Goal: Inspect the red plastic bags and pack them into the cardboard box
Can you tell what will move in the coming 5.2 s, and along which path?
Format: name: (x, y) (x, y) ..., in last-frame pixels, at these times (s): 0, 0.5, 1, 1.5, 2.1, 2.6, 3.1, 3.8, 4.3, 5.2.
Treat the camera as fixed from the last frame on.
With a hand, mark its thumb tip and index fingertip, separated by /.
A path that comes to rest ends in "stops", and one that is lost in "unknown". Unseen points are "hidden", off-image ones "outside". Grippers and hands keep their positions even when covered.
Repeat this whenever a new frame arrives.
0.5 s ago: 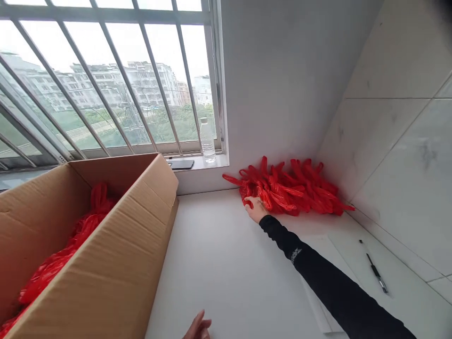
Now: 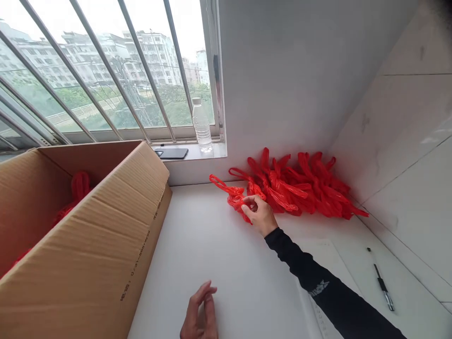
knotted red plastic bag: (239, 202) (247, 295) (250, 300) (247, 302) (262, 320) outside outside (261, 337) outside outside
left hand: (213, 291)/(212, 279) (233, 304)/(235, 287) (235, 308)/(235, 290) (234, 284)/(236, 282) (241, 296)/(246, 280) (257, 314)/(266, 304) (251, 312)/(258, 297) (252, 320)/(251, 301) outside/(258, 307) outside/(263, 307)
right hand: (244, 205)/(244, 202) (263, 289)/(260, 275) (266, 297)/(267, 295) (256, 306)/(255, 284) (276, 277)/(266, 270) (274, 295)/(269, 281) (273, 323)/(265, 313) (282, 326)/(287, 305) (291, 312)/(285, 288) (284, 328)/(280, 300)

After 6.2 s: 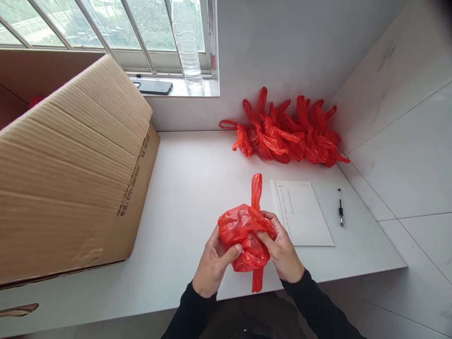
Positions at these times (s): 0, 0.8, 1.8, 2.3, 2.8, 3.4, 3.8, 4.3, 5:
knotted red plastic bag: (245, 237) (243, 229) (231, 230) (232, 240) (248, 234) (254, 243) (251, 246) (253, 249) (252, 253)
left hand: (241, 244)/(240, 222) (244, 241)/(237, 216) (222, 228)/(229, 220) (221, 231)/(228, 225) (249, 259)/(245, 230) (245, 229)/(245, 222) (247, 232)/(243, 219) (248, 235)/(249, 220) (251, 240)/(247, 225)
right hand: (258, 226)/(258, 214) (266, 220)/(259, 211) (253, 246)/(258, 224) (253, 251)/(250, 254) (256, 236)/(254, 216) (279, 215)/(263, 209) (256, 223)/(255, 224) (258, 221)/(258, 220) (254, 226)/(251, 226)

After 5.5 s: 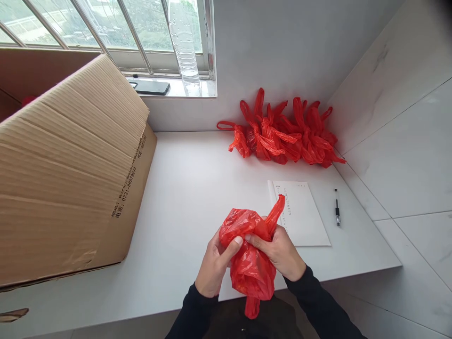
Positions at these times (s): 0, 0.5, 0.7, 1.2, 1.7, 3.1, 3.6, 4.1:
knotted red plastic bag: (249, 251) (248, 253) (243, 251) (244, 238) (244, 231) hidden (197, 236) (190, 231)
left hand: (238, 234)/(242, 224) (236, 233)/(239, 222) (239, 232)/(239, 222) (241, 239)/(238, 221) (243, 239)/(232, 215) unknown
right hand: (246, 235)/(247, 233) (249, 233)/(252, 236) (247, 234)/(245, 231) (251, 232)/(248, 219) (254, 229)/(249, 217) unknown

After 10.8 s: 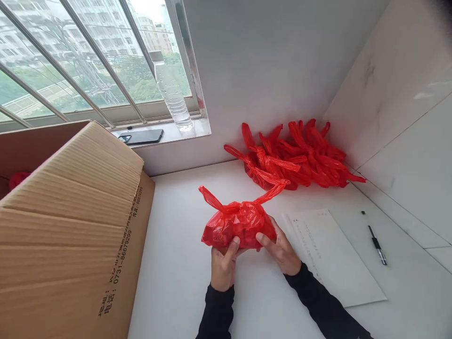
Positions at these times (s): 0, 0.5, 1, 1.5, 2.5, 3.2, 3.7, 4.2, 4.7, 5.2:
knotted red plastic bag: (239, 227) (241, 227) (246, 243) (255, 249) (257, 258) (256, 255) (244, 249) (253, 241) (254, 246) (259, 244)
left hand: (239, 237)/(235, 224) (242, 238)/(242, 229) (233, 237)/(233, 227) (238, 236)/(243, 228) (246, 238)/(249, 230) (244, 238)/(245, 227) (236, 234)/(235, 228) (245, 240)/(243, 232) (236, 235)/(243, 228) (249, 241)/(249, 233)
right hand: (258, 233)/(255, 218) (261, 231)/(259, 220) (284, 218)/(265, 217) (261, 233)/(262, 236) (260, 235)/(261, 237) (260, 234)/(258, 228) (256, 247)/(254, 223) (264, 233)/(264, 224) (262, 238)/(262, 232) (266, 230)/(265, 224)

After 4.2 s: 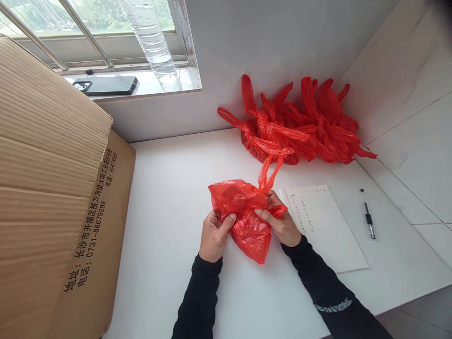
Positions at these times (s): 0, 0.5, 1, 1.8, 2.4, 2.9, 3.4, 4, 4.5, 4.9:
knotted red plastic bag: (243, 217) (244, 221) (249, 220) (249, 223) (246, 225) (274, 288) outside outside outside (265, 330)
left hand: (235, 215)/(233, 207) (225, 210)/(233, 202) (239, 216)/(239, 208) (238, 214)/(242, 208) (229, 212)/(235, 203) (232, 252)/(240, 235) outside outside/(257, 329) (242, 305)/(235, 274) (247, 304)/(248, 277)
right hand: (257, 208)/(257, 198) (254, 214)/(254, 207) (259, 205)/(258, 198) (256, 207)/(255, 201) (250, 214)/(250, 204) (278, 256)/(276, 259) outside outside (264, 325)/(262, 312) (269, 291)/(266, 302)

